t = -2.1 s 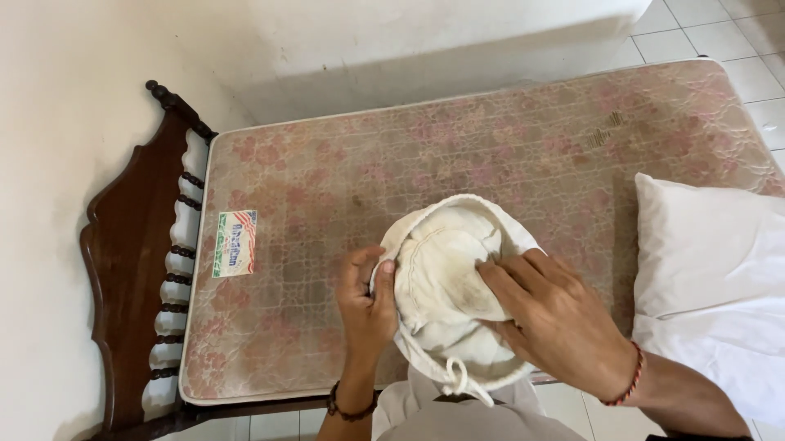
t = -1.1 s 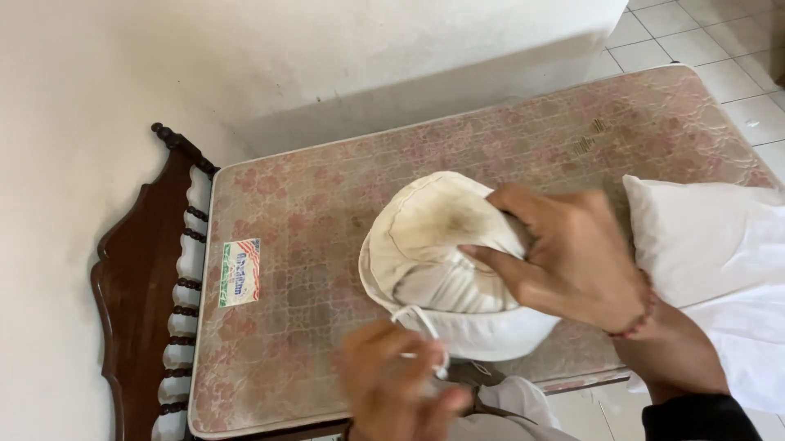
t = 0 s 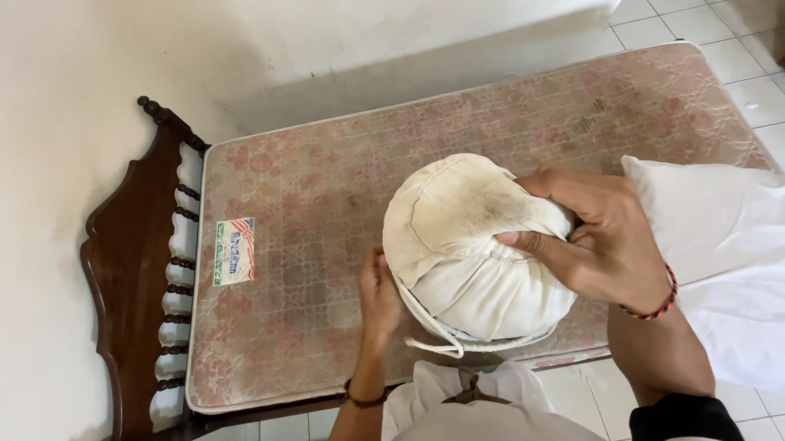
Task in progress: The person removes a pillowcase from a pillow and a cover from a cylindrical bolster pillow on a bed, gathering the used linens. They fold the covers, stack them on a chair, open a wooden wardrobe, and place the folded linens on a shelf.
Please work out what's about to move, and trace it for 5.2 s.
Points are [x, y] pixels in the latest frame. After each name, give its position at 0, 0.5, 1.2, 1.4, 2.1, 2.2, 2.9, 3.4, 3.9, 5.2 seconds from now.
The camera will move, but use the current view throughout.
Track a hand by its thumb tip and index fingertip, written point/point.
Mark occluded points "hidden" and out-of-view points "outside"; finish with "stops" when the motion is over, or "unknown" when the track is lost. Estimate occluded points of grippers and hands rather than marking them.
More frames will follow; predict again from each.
cream cylindrical bolster pillow: [472, 249] [490, 291] [514, 287] [521, 275] [513, 293] [524, 297] [534, 326] [533, 287] [553, 304] [378, 216]
white drawstring bolster cover: [460, 341] [450, 339] [438, 337] [456, 354] [433, 300] [434, 293] [433, 318] [450, 311] [447, 290] [457, 279]
left hand: [373, 258]/[392, 251] [441, 289]/[434, 281] [439, 272]/[443, 269] [443, 289]/[445, 283] [478, 288]/[479, 270] [468, 292]/[474, 287] [454, 325]/[443, 314] [462, 260]/[464, 259] [455, 271]/[455, 267] [383, 267]/[357, 258]
right hand: [500, 238]/[506, 203] [544, 312]/[543, 287] [558, 245]/[535, 232] [562, 201]/[533, 193] [535, 270]/[524, 225] [556, 271]/[538, 234] [664, 340]/[637, 312] [623, 304]/[580, 285] [627, 313]/[626, 303] [446, 292]/[448, 280]

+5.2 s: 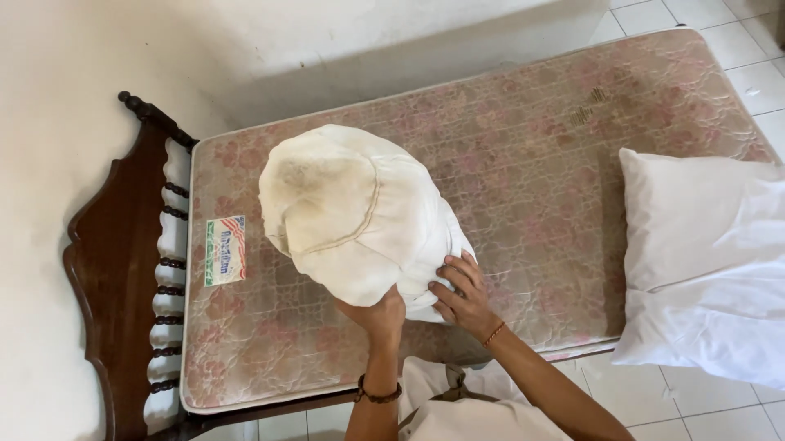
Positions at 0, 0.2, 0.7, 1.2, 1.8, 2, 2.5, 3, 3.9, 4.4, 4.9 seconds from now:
cream cylindrical bolster pillow: [362, 218] [365, 218] [355, 238] [359, 259] [319, 276] [306, 275] [270, 232] [265, 242] [277, 259] [298, 252] [228, 230]
white drawstring bolster cover: [442, 284] [440, 301] [452, 334] [439, 346] [419, 337] [416, 340] [390, 329] [425, 310] [420, 298] [421, 305] [399, 323]
left hand: [367, 271]/[341, 261] [351, 278]/[331, 271] [323, 250]/[309, 250] [289, 290]/[272, 278] [369, 296]/[318, 303] [338, 298]/[322, 305] [295, 315]/[271, 309] [275, 302]/[262, 288] [383, 313]/[336, 317] [349, 293]/[356, 301] [253, 298]/[272, 316]
right hand: [430, 298]/[432, 286] [453, 307]/[448, 296] [495, 266]/[492, 247] [434, 293]/[432, 258] [396, 330]/[387, 301] [391, 326]/[385, 308] [405, 322]/[407, 317] [428, 281]/[429, 250] [403, 309]/[393, 293] [387, 332]/[382, 310] [418, 336]/[423, 327]

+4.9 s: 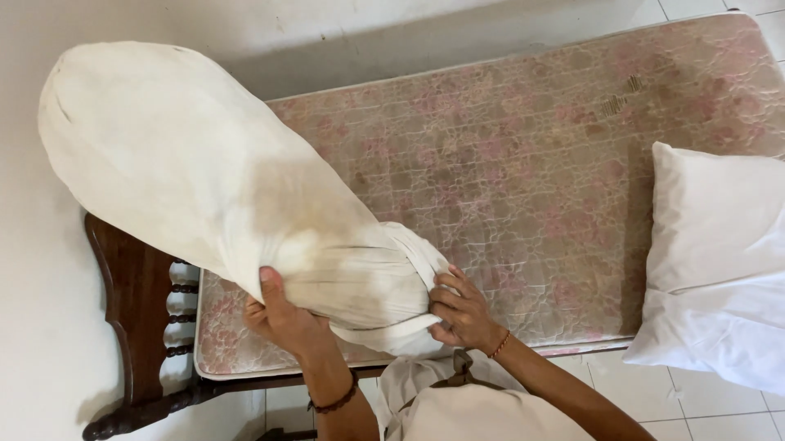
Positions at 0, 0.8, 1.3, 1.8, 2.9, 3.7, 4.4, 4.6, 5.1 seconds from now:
cream cylindrical bolster pillow: [245, 202] [271, 188] [337, 166] [520, 134] [554, 186] [562, 233] [585, 254] [571, 254] [524, 248]
white drawstring bolster cover: [411, 306] [463, 326] [443, 338] [408, 297] [432, 252] [407, 218] [425, 306] [434, 331] [444, 330]
left hand: [267, 272]/[286, 291] [304, 307]/[296, 287] [375, 278]/[372, 299] [497, 296]/[476, 283] [465, 311]/[457, 282] [426, 286]/[418, 292] [423, 255]/[421, 243] [425, 285]/[425, 290] [382, 334]/[370, 343]
right hand: [429, 321]/[434, 312] [439, 263]/[436, 257] [463, 308]/[474, 236] [513, 240]/[518, 240] [660, 162]/[644, 157] [682, 223]/[658, 207] [675, 251]/[654, 221] [668, 246]/[650, 217] [622, 204]/[617, 193]

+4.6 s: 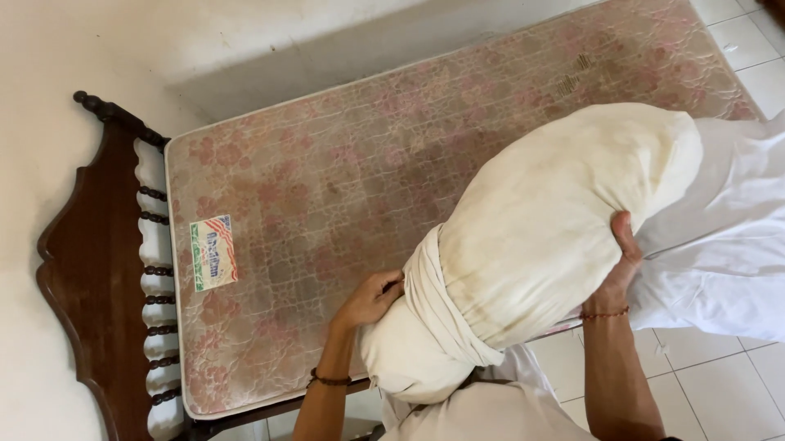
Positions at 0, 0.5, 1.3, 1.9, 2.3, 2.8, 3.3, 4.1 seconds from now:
cream cylindrical bolster pillow: [540, 233] [495, 233] [537, 198] [520, 173] [484, 218] [464, 237] [459, 293] [435, 312]
white drawstring bolster cover: [420, 328] [429, 325] [469, 274] [452, 287] [394, 293] [351, 287] [335, 249] [313, 254]
left hand: [405, 284]/[405, 289] [368, 340]/[357, 351] [410, 296]/[410, 314] [354, 371]/[362, 383] [310, 298]/[335, 282] [256, 291]/[274, 292] [360, 265]/[347, 265] [150, 198]/[169, 221]
right hand: [626, 213]/[606, 187] [579, 179]/[573, 169] [633, 123]/[611, 112] [574, 109]/[592, 110] [446, 241]/[432, 228] [433, 259]/[419, 251] [413, 234]/[410, 239] [421, 304]/[441, 296]

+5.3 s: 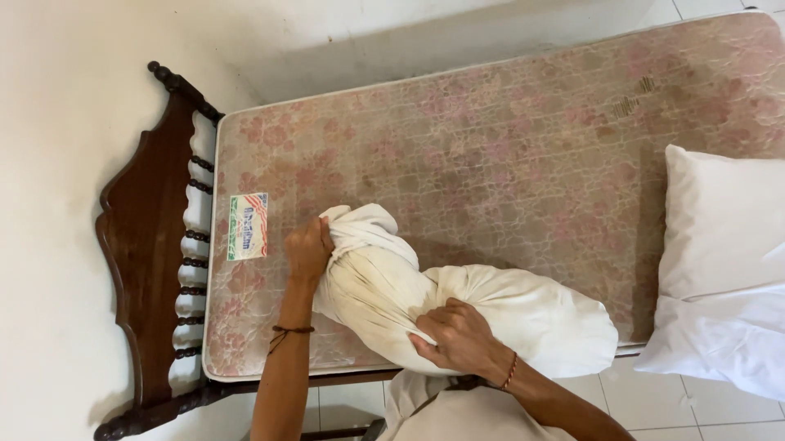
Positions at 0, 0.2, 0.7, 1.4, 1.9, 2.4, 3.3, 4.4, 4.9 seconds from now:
cream cylindrical bolster pillow: [460, 309] [461, 308] [459, 308] [485, 218] [473, 222] stops
white drawstring bolster cover: [365, 233] [359, 227] [353, 229] [355, 262] [450, 280] [456, 302] [437, 315] [448, 290] [464, 293]
left hand: [325, 218]/[321, 230] [319, 214]/[317, 228] [338, 234]/[340, 234] [326, 253]/[337, 246] [474, 365]/[476, 341] [435, 278]/[440, 262] [425, 282]/[434, 269] [387, 271]/[390, 251] [356, 291]/[365, 259]
right hand: [415, 337]/[433, 338] [439, 320]/[456, 323] [455, 314]/[472, 310] [504, 202]/[525, 187] [471, 270]/[469, 240] [465, 320]/[455, 289] [516, 272]/[522, 269] [504, 285]/[504, 279] [541, 270]/[541, 265]

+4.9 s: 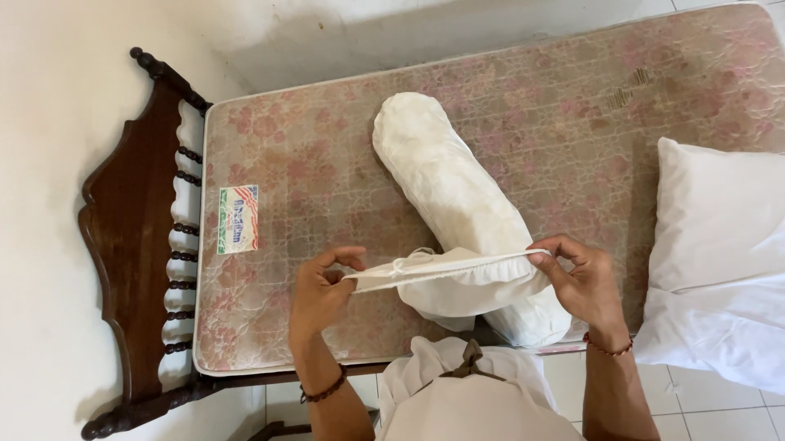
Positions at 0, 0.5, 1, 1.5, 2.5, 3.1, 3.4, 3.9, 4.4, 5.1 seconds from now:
white drawstring bolster cover: [456, 282] [445, 284] [438, 281] [377, 191] [404, 287] [375, 236] [387, 245] [391, 260] [367, 253] [374, 266]
left hand: [349, 282]/[357, 250] [356, 277]/[364, 256] [299, 271]/[296, 257] [198, 135]/[205, 116] [372, 421]/[373, 413] [309, 229]/[309, 225] [367, 280]/[354, 277] [385, 323]/[383, 329] [329, 301]/[333, 302] [294, 267]/[302, 264]
right hand: [531, 256]/[531, 252] [531, 269]/[508, 263] [537, 261]/[555, 265] [516, 96]/[522, 103] [528, 312]/[535, 304] [393, 183]/[397, 162] [424, 272]/[420, 254] [439, 285]/[457, 258] [419, 286]/[420, 290] [464, 227]/[463, 236]

